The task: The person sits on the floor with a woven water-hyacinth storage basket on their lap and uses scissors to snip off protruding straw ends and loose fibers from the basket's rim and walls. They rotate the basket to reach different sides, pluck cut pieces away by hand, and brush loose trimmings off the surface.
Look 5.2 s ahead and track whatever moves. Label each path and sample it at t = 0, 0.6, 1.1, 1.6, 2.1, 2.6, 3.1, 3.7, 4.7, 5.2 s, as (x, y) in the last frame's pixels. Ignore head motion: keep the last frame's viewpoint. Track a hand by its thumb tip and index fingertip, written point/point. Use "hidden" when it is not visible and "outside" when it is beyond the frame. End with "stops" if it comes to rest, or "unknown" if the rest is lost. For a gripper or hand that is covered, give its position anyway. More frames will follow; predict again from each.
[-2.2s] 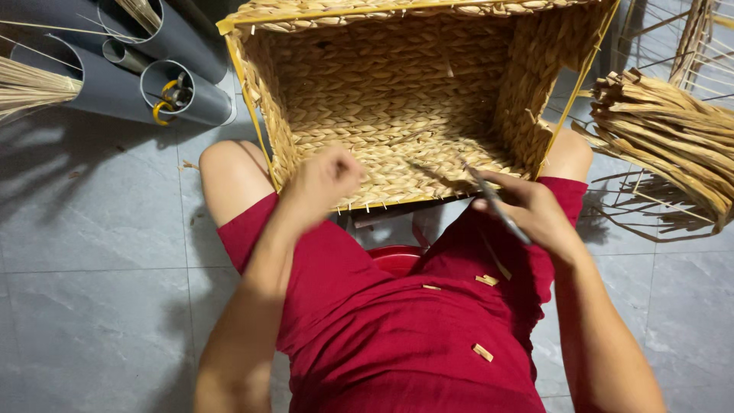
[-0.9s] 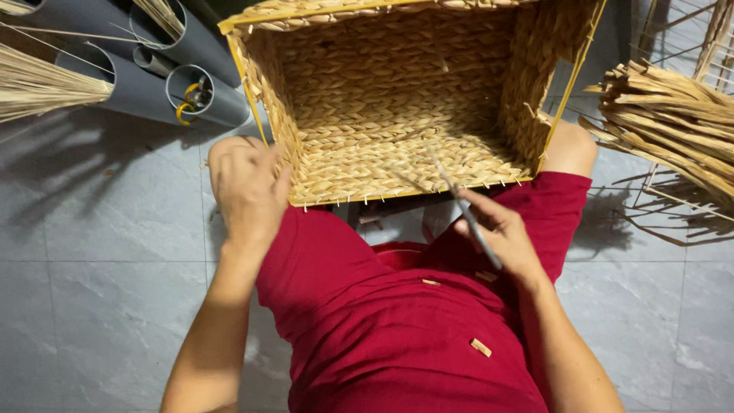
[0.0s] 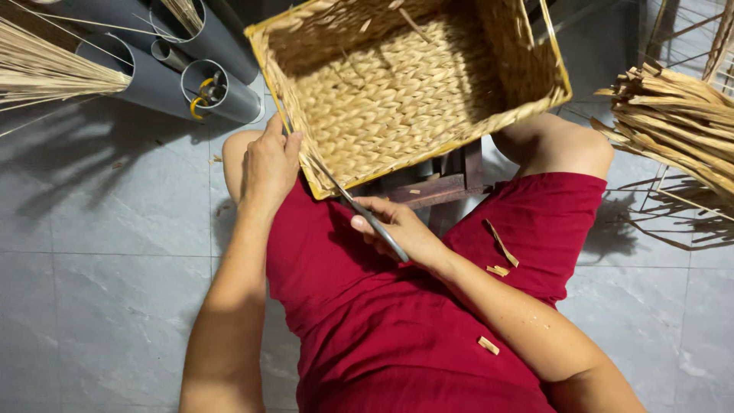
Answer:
grey metal scissors: (360, 211) (372, 215) (358, 225) (364, 220) (369, 218) (363, 220) (343, 214) (364, 210) (542, 224) (502, 195)
left hand: (300, 135)/(285, 111) (313, 164)/(291, 121) (309, 166)/(291, 126) (310, 169)/(288, 124) (317, 168)/(313, 171) (314, 153)/(308, 153) (320, 148)/(312, 151) (242, 111)/(225, 86) unknown
right hand: (356, 223)/(348, 209) (366, 230)/(363, 204) (353, 249)/(361, 209) (364, 233)/(359, 214) (370, 233)/(364, 213) (361, 242)/(363, 211) (332, 228)/(342, 199) (363, 237)/(368, 202) (533, 256)/(541, 213) (498, 228)/(518, 189)

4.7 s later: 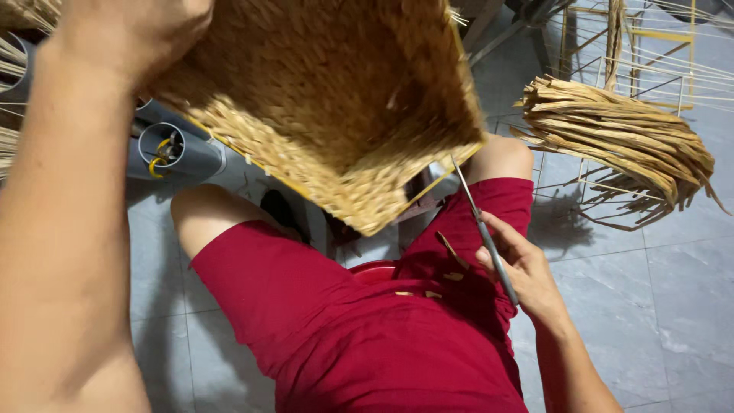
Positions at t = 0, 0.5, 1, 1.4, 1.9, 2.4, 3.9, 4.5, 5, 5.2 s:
woven water-hyacinth basket: hidden hidden (329, 90) (330, 99) (332, 99) (334, 98) (344, 106) stops
grey metal scissors: (481, 225) (444, 205) (439, 203) (438, 199) (415, 172) (411, 174) (357, 201) (405, 198) (396, 201) (382, 206)
right hand: (477, 256)/(479, 215) (445, 235)/(457, 198) (439, 235)/(449, 195) (442, 230)/(447, 187) (422, 199)/(427, 162) (416, 194)/(428, 174) (369, 216)/(363, 192) (406, 219)/(406, 185) (403, 225)/(399, 190) (397, 224)/(387, 194)

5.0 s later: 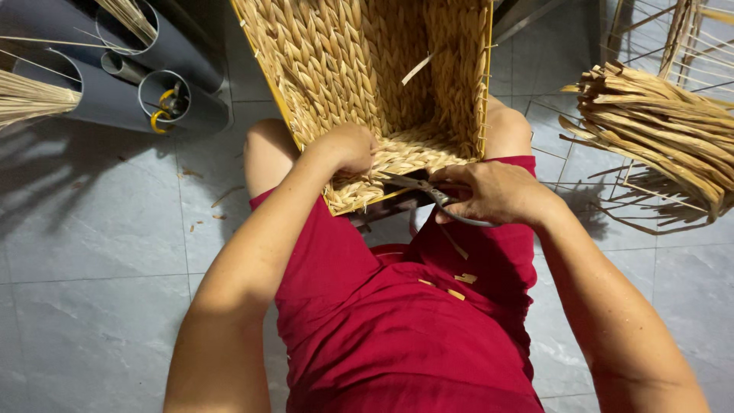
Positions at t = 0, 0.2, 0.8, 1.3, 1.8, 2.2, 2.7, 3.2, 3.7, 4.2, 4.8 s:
grey metal scissors: (431, 192) (413, 195) (421, 157) (404, 150) (402, 153) (402, 163) (379, 169) (403, 170) (387, 176) (377, 177) (408, 160)
left hand: (360, 167)/(366, 164) (362, 165)/(371, 161) (375, 130)/(372, 129) (373, 125)/(373, 126) (369, 114)/(363, 110) (348, 142)/(345, 137) (349, 136)/(349, 135) (346, 161)/(345, 150) (344, 156)/(345, 147) (345, 155)/(346, 148) (347, 144)/(345, 136)
right hand: (438, 220)/(434, 179) (429, 216)/(418, 181) (424, 188)/(434, 148) (408, 178)/(427, 156) (413, 164)/(425, 155) (409, 187)/(411, 155) (389, 187)/(388, 165) (414, 189)/(411, 166) (396, 197)/(391, 167) (386, 193)/(387, 175) (411, 185)/(412, 153)

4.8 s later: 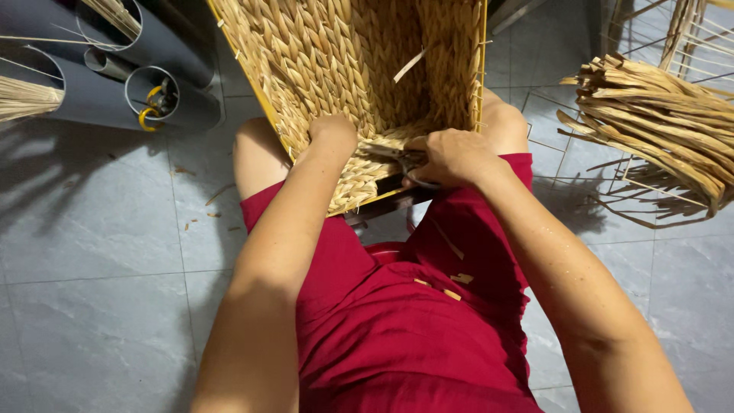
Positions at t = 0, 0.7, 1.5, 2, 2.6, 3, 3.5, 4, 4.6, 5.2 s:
woven water-hyacinth basket: (362, 72) (362, 71) (360, 72) (364, 74) (366, 81) (367, 80) (368, 78) (366, 77) (365, 76) (408, 76)
grey metal scissors: (403, 158) (377, 171) (358, 176) (441, 179) (437, 185) (412, 249) (388, 240) (393, 247) (432, 217) (467, 230)
left hand: (341, 140)/(339, 132) (343, 140)/(341, 134) (342, 136)/(338, 129) (355, 134)/(351, 134) (330, 205)/(340, 194) (333, 201)/(336, 201) (329, 201)/(330, 202) (327, 185)/(327, 180) (307, 133)/(242, 94) (299, 70)/(313, 7)
right hand: (406, 184)/(406, 150) (385, 191)/(383, 165) (368, 189)/(377, 175) (447, 198)/(445, 167) (442, 209)/(443, 171) (423, 276)/(411, 231) (395, 269)/(390, 223) (404, 271)/(393, 230) (436, 250)/(441, 205) (469, 262)/(473, 219)

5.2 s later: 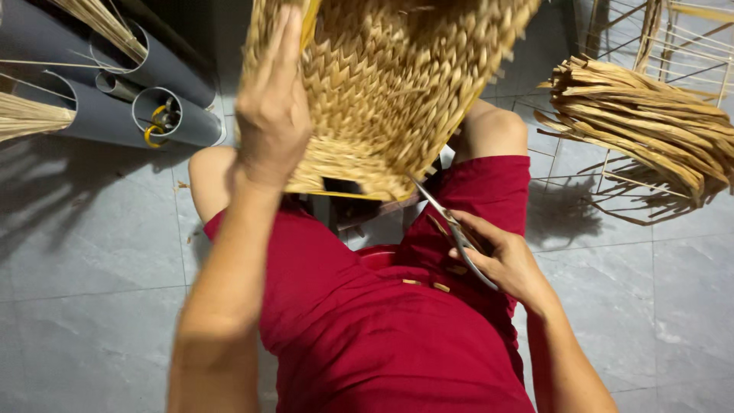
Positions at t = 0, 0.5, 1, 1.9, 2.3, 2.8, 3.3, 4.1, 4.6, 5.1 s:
woven water-hyacinth basket: (378, 75) (356, 102) (364, 105) stops
grey metal scissors: (451, 223) (455, 206) (440, 219) (390, 220) (333, 227) (310, 227) (306, 232) (347, 205) (342, 203) (336, 203)
left hand: (282, 74)/(288, 15) (278, 41)/outside (305, 52)/(329, 12) (276, 187)/(271, 190) (269, 205)/(278, 202) (269, 195)/(278, 186) (270, 192)/(288, 183) (293, 190)/(292, 191) (296, 184)/(296, 186) (296, 184)/(294, 186)
right hand: (453, 253)/(456, 213) (459, 235)/(464, 198) (442, 242)/(444, 210) (402, 248)/(395, 206) (337, 256)/(342, 216) (309, 248)/(321, 226) (301, 250)/(305, 229) (358, 232)/(352, 192) (361, 222)/(343, 192) (349, 225)/(336, 192)

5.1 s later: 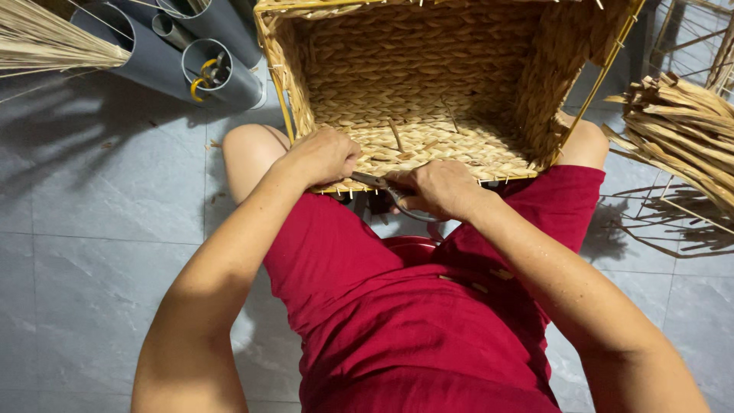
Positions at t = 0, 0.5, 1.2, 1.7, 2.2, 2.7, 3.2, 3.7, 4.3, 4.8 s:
grey metal scissors: (387, 187) (410, 177) (397, 180) (406, 172) (385, 172) (386, 159) (378, 163) (446, 167) (388, 143) (377, 144)
left hand: (346, 161)/(344, 163) (343, 160)/(339, 154) (350, 145)/(346, 142) (352, 144)/(351, 149) (350, 125)/(351, 124) (338, 133)/(339, 130) (339, 130)/(339, 129) (342, 116)/(349, 116) stops
right hand: (397, 211)/(388, 176) (416, 207)/(415, 166) (408, 204)/(399, 169) (408, 200)/(412, 161) (398, 193)/(394, 167) (391, 183)/(391, 151) (384, 180)/(388, 163) (445, 195)/(452, 155) (393, 163)/(396, 138) (385, 155)/(401, 138)

